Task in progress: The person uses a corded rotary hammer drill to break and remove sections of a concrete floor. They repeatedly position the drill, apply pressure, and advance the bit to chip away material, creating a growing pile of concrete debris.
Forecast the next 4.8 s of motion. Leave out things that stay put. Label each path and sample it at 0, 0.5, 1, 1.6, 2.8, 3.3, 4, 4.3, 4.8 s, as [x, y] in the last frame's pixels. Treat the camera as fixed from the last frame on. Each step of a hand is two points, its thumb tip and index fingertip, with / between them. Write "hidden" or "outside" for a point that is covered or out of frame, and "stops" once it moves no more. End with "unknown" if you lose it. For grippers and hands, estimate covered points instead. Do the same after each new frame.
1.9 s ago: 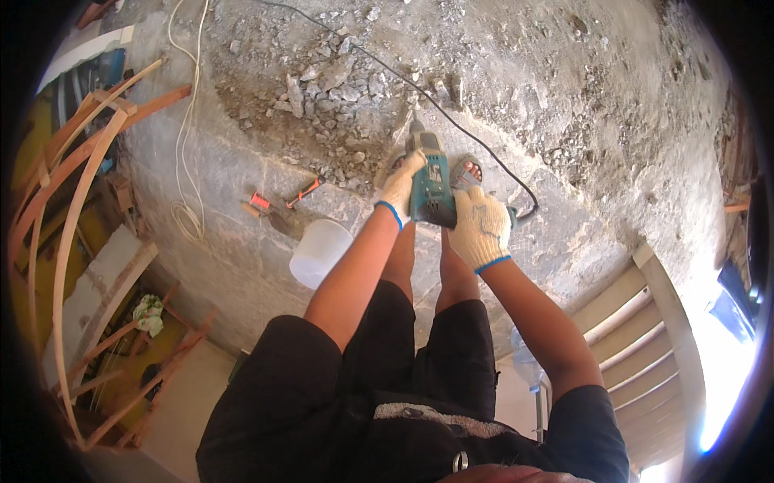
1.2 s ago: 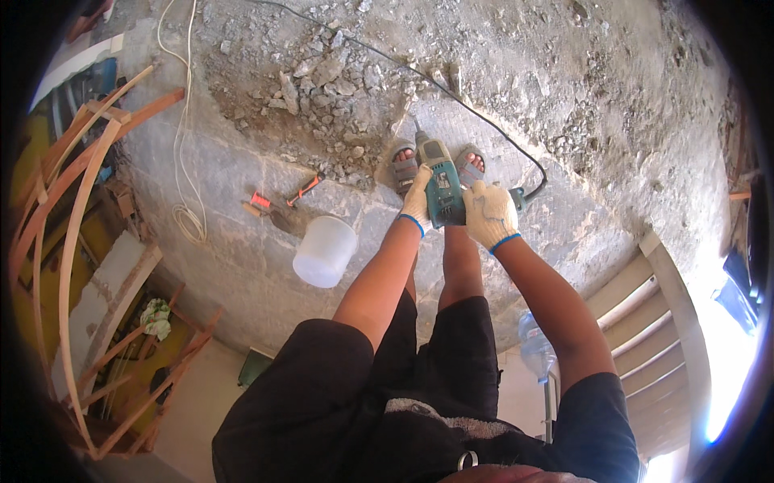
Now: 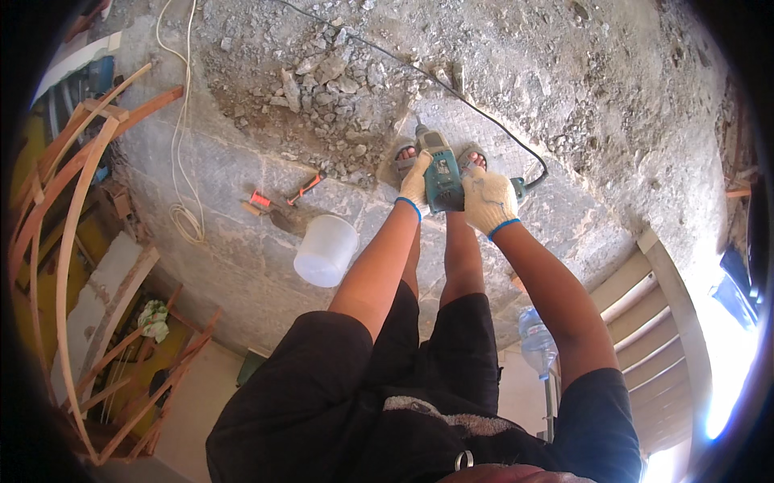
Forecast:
teal corded rotary hammer drill: [441, 171] [444, 171] [448, 172] [443, 177] [432, 1] outside outside [487, 12] [485, 15]
left hand: [419, 151]/[435, 152] [425, 149]/[436, 147] [432, 154]/[443, 154] [426, 155]/[445, 156] [354, 47]/[384, 17] outside [489, 20]/[480, 13] [476, 35]/[468, 29] [474, 35]/[467, 32]
right hand: [470, 196]/[470, 188] [474, 194]/[475, 188] [481, 194]/[480, 187] [473, 204]/[474, 198] outside unknown

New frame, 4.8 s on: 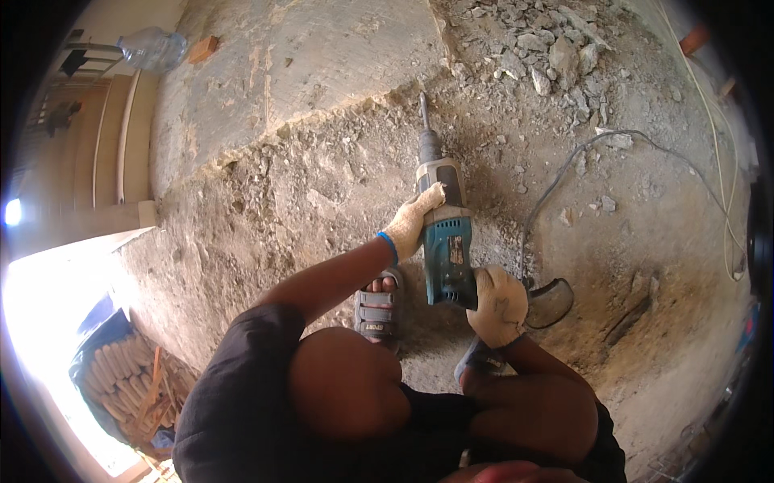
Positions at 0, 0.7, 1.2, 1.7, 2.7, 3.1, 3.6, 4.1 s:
teal corded rotary hammer drill: [445, 229] [495, 196] [452, 230] [457, 232] [464, 217] [465, 208] [464, 208] [459, 198]
left hand: [439, 188]/[449, 193] [469, 217]/[451, 193] [448, 189]/[462, 201] [456, 192]/[467, 204] [453, 166]/[473, 186] [454, 158]/[472, 177] [454, 159]/[470, 177] [450, 151]/[468, 169]
right hand: [470, 296]/[475, 278] [533, 272]/[542, 244] [481, 295]/[485, 274] [480, 306]/[485, 279] [495, 291]/[500, 283] [496, 282]/[503, 274] [494, 279]/[500, 271] [490, 272]/[495, 261]

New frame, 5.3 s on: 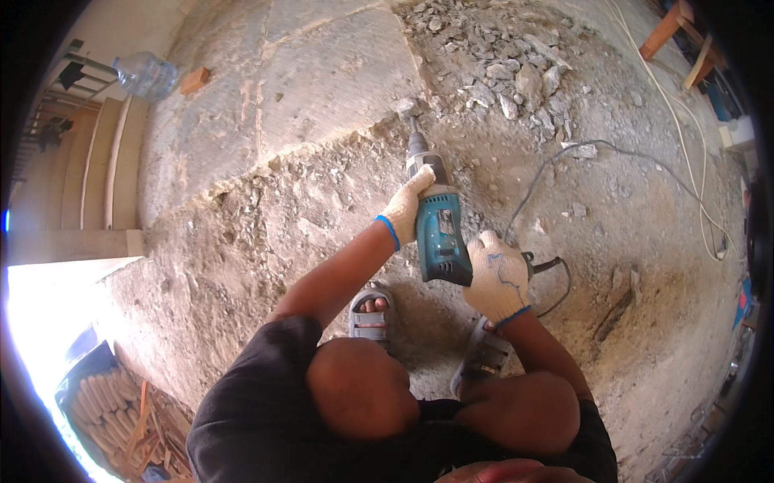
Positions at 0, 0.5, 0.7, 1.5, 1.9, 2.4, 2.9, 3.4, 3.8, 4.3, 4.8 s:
teal corded rotary hammer drill: [438, 210] [444, 208] [442, 212] [433, 251] [452, 222] [444, 236] [488, 224] [422, 260] [418, 262] [414, 255] [411, 251]
left hand: [429, 166]/[443, 183] [439, 170]/[454, 186] [433, 166]/[452, 187] [425, 213]/[442, 229] [460, 181]/[461, 190] [441, 195]/[443, 206] [493, 188]/[489, 195] [410, 234]/[417, 237] [404, 232]/[415, 237] [400, 225]/[411, 228] [397, 222]/[409, 226]
right hand: [468, 272]/[473, 260] [484, 274]/[484, 258] [475, 273]/[476, 260] [466, 324]/[469, 301] [471, 291]/[480, 266] [474, 302]/[479, 275] [493, 298]/[504, 271] [458, 320]/[455, 297] [450, 320]/[452, 305] [448, 307]/[450, 299] [446, 303]/[448, 296]

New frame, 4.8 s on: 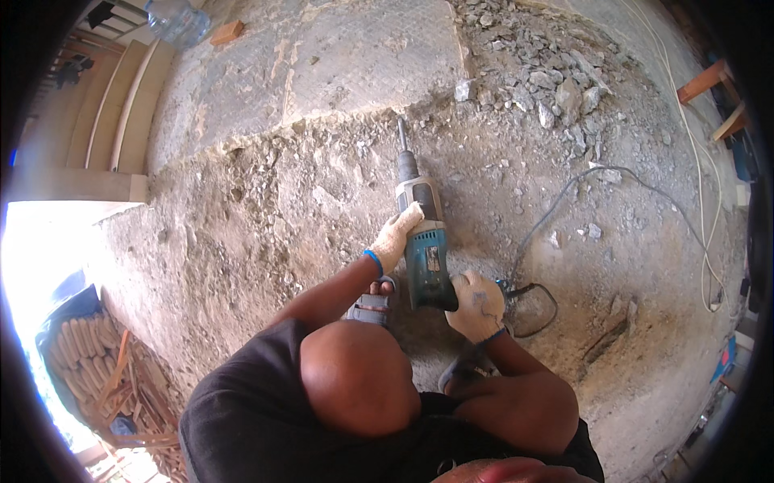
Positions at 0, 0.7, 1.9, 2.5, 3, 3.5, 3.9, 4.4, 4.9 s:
teal corded rotary hammer drill: [426, 239] [424, 237] [425, 232] [428, 233] [428, 233] [429, 231] [435, 227] [437, 233] [485, 237]
left hand: [417, 207]/[426, 213] [415, 206]/[424, 210] [416, 199]/[425, 204] [420, 200]/[424, 205] [421, 201]/[423, 206] [418, 199]/[425, 204] [426, 195]/[434, 197] [431, 197]/[435, 201] [492, 207]/[481, 198]
right hand: [451, 297]/[455, 290] [450, 294]/[453, 289] [452, 292]/[455, 285] [450, 285]/[457, 277] [452, 286]/[458, 284] [452, 286]/[459, 282] [455, 280]/[466, 279] [458, 284]/[467, 276] [481, 303]/[495, 285]

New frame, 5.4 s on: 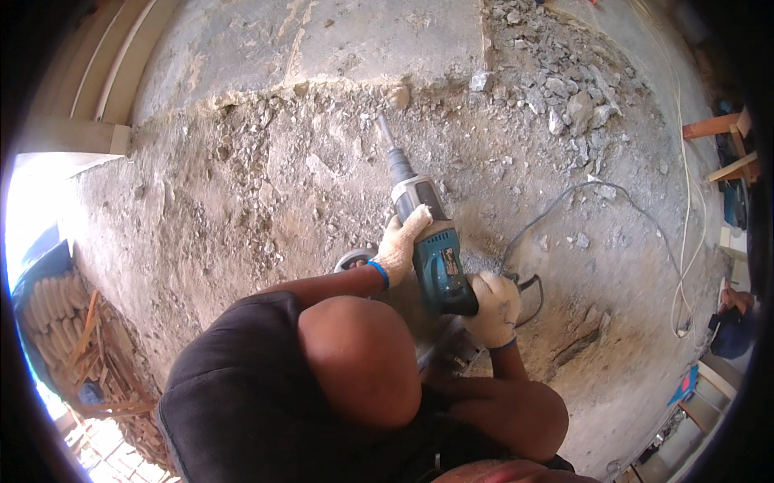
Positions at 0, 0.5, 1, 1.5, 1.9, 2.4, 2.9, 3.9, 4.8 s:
teal corded rotary hammer drill: [434, 240] [461, 231] [461, 221] [458, 215] [456, 215] stops
left hand: [426, 205]/[427, 209] [461, 194]/[458, 200] [457, 185]/[460, 193] [457, 179]/[460, 183] [457, 180]/[458, 182] [454, 179]/[454, 181] stops
right hand: [456, 298]/[466, 280] [477, 300]/[485, 281] [482, 284]/[492, 279] [475, 276]/[488, 275] [472, 274]/[485, 274] [467, 273]/[480, 272] [465, 272]/[478, 270] stops

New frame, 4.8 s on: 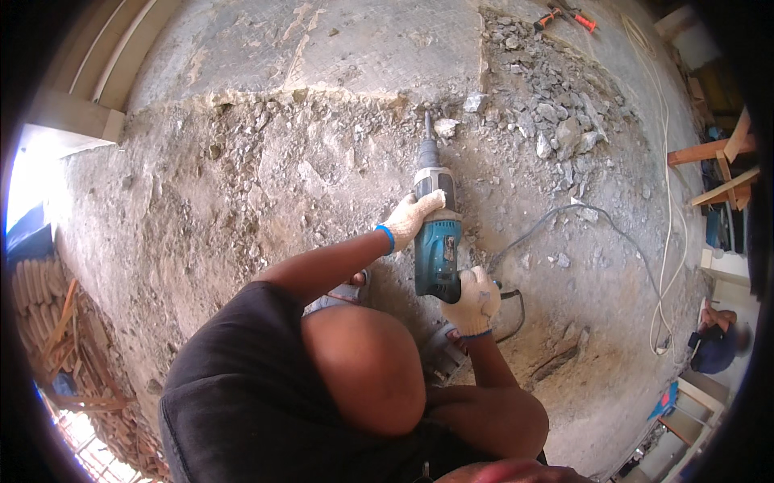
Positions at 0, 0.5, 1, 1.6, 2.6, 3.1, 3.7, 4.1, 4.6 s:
teal corded rotary hammer drill: [438, 227] [439, 224] [440, 218] [494, 238] [462, 239] [429, 233] [405, 243] [442, 250] [408, 246]
left hand: [445, 193]/[439, 196] [443, 190]/[439, 193] [444, 187]/[444, 190] [516, 211]/[495, 192] [488, 212]/[470, 204] [434, 202]/[427, 198] [400, 216]/[400, 214] [454, 221]/[445, 212] [400, 217]/[400, 213]
right hand: [445, 285]/[458, 282] [446, 284]/[459, 284] [450, 277]/[461, 274] [462, 296]/[487, 281] [452, 295]/[471, 283] [436, 294]/[451, 278] [429, 302]/[441, 288] [440, 314]/[455, 300] [424, 301]/[433, 293]

